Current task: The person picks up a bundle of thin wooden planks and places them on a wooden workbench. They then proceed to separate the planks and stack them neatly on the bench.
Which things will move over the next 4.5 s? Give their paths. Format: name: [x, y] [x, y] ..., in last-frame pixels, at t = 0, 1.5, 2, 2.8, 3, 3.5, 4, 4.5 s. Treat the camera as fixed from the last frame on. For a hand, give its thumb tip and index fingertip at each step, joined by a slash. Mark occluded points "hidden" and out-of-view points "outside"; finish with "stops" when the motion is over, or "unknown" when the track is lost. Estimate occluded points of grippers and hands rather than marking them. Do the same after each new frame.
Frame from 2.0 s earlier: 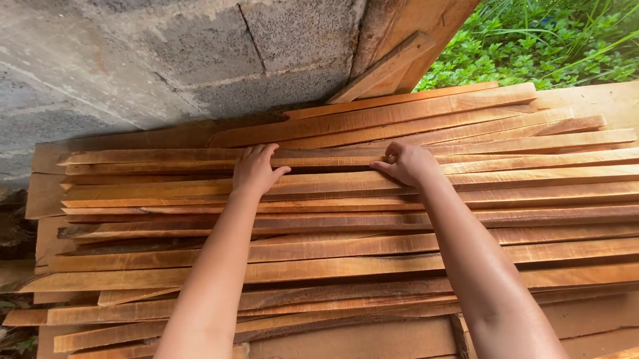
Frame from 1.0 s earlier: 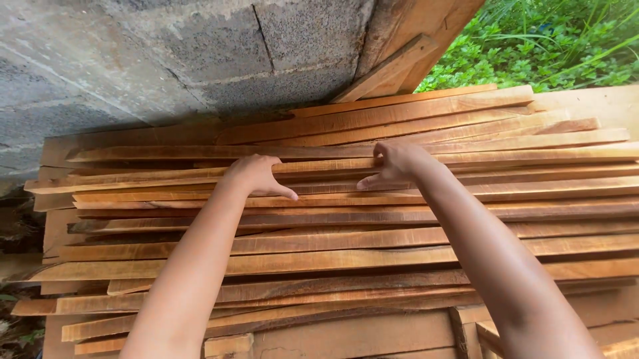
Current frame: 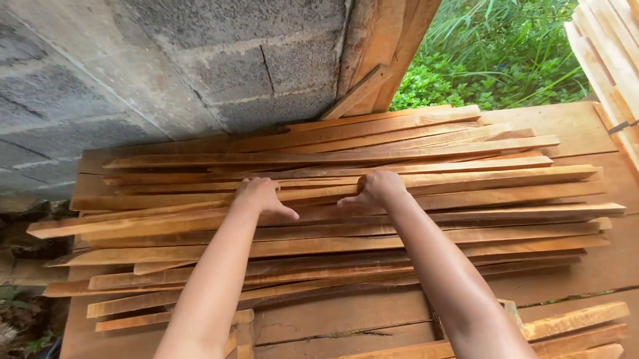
long wooden plank with dark knots: [319, 194] [354, 281] [374, 286] stops
wooden plank with pointed tip: hidden [375, 205] [375, 205] [373, 213] [382, 241] outside outside outside
left hand: [296, 224]/[277, 193] [306, 260]/[286, 249] [300, 214]/[283, 192] [321, 220]/[300, 204] [327, 249]/[303, 227] outside outside outside
right hand: [340, 210]/[363, 198] [356, 266]/[373, 242] [382, 212]/[398, 187] [391, 220]/[405, 205] [408, 252]/[432, 227] outside outside outside

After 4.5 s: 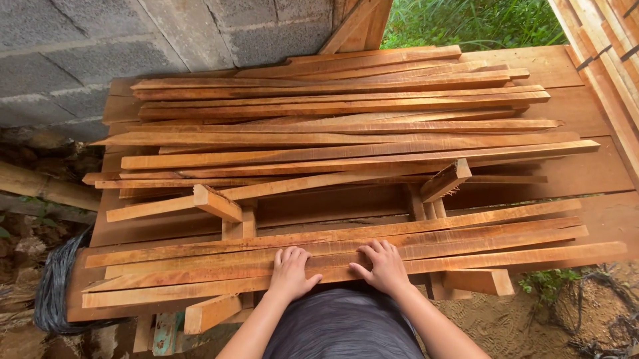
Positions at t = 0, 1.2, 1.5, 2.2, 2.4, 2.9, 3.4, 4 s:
wooden plank with pointed tip: [337, 259] [338, 257] [336, 256] [341, 258] [351, 259] [352, 260] [350, 254] [334, 251]
left hand: [320, 277]/[308, 255] [330, 278]/[314, 223] stops
right hand: [352, 265]/[361, 249] [348, 279]/[356, 246] [348, 278]/[351, 244] [345, 279]/[350, 242] [341, 280]/[348, 246] [347, 265]/[355, 258] [352, 263]/[347, 246] [349, 256]/[346, 239]

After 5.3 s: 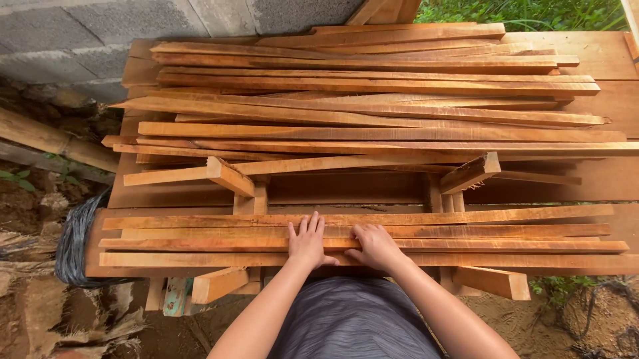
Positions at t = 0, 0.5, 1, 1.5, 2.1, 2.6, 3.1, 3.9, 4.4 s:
left hand: [337, 267]/[320, 216] [337, 267]/[320, 216] [337, 266]/[320, 216] [322, 266]/[320, 235] [324, 269]/[318, 237] [323, 270]/[317, 237] [328, 271]/[321, 237] [330, 269]/[324, 235] [336, 260]/[324, 238]
right hand: [347, 253]/[354, 237] [344, 251]/[348, 236] [344, 248]/[341, 234] [343, 270]/[343, 233] [358, 270]/[360, 234] [355, 270]/[357, 235] [348, 251]/[359, 223] [330, 229]/[358, 224] [329, 229]/[358, 227]

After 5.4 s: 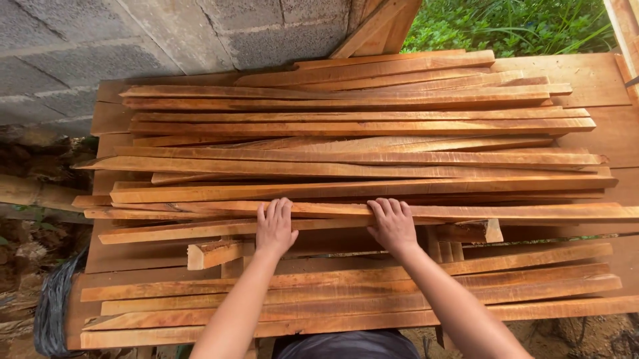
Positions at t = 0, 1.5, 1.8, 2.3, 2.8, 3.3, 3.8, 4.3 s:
long wooden plank with dark knots: [354, 214] [358, 290] [356, 291] [355, 292] [357, 299] stops
left hand: [294, 230]/[287, 201] [300, 297]/[285, 277] [306, 313]/[284, 279] [310, 319]/[283, 284] [307, 317]/[281, 284] [298, 333]/[285, 283] [299, 332]/[286, 282] [313, 340]/[287, 282]
right hand: [370, 225]/[372, 198] [367, 296]/[367, 279] [365, 301]/[367, 282] [359, 313]/[370, 284] [358, 315]/[369, 287] [363, 337]/[360, 287] [356, 331]/[362, 281] [343, 320]/[364, 282]

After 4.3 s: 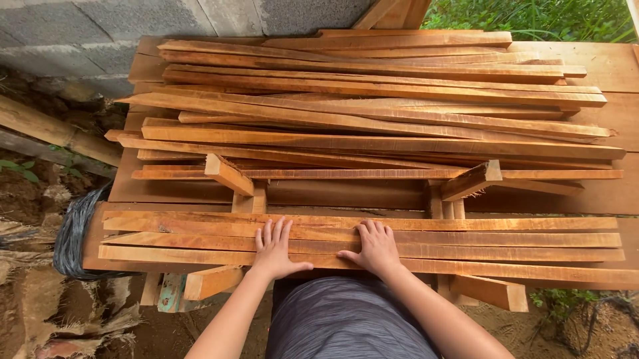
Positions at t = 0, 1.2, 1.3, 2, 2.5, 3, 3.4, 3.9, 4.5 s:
wooden plank with pointed tip: [354, 248] [354, 248] [354, 248] [354, 248] [354, 248] [354, 248] [354, 248] [354, 248] [359, 206]
long pale square-ended plank: [359, 263] [359, 263] [359, 263] [359, 263] [359, 263] [359, 263] [359, 263] [354, 264] [369, 212]
left hand: [309, 271]/[289, 218] [331, 251]/[318, 214] [332, 251]/[317, 214] [327, 254]/[315, 217] [328, 246]/[318, 218] [326, 275]/[320, 219] [323, 271]/[319, 238] [317, 273]/[315, 239] [322, 225]/[316, 200]
right hand: [338, 254]/[360, 225] [340, 241]/[355, 229] [343, 236]/[352, 222] [348, 238]/[354, 220] [355, 235]/[357, 219] [351, 273]/[357, 215] [365, 261]/[372, 239] [376, 276]/[373, 240] [365, 224]/[368, 198]

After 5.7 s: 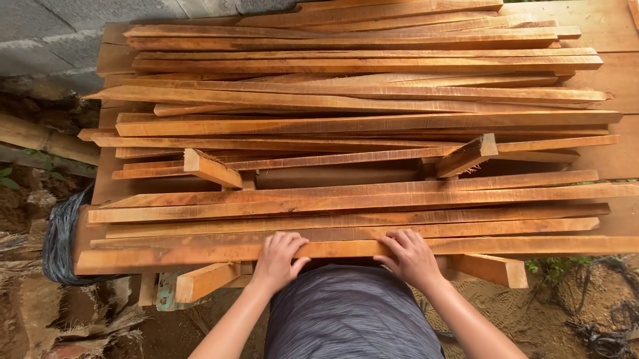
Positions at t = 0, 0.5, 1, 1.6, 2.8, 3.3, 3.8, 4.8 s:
long pale square-ended plank: [357, 202] [357, 202] [357, 202] [357, 202] [357, 202] [357, 202] [353, 199] [359, 227]
left hand: [307, 258]/[303, 238] [308, 261]/[307, 241] [307, 256]/[303, 239] [325, 259]/[310, 244] [323, 256]/[318, 240] [319, 256]/[318, 235] [318, 258]/[318, 238] [320, 238]/[310, 219]
right hand: [376, 256]/[382, 236] [377, 258]/[375, 236] [366, 255]/[366, 234] [356, 255]/[363, 236] [357, 255]/[364, 240] [353, 256]/[353, 235] [339, 211]/[342, 190] [348, 231]/[347, 218]

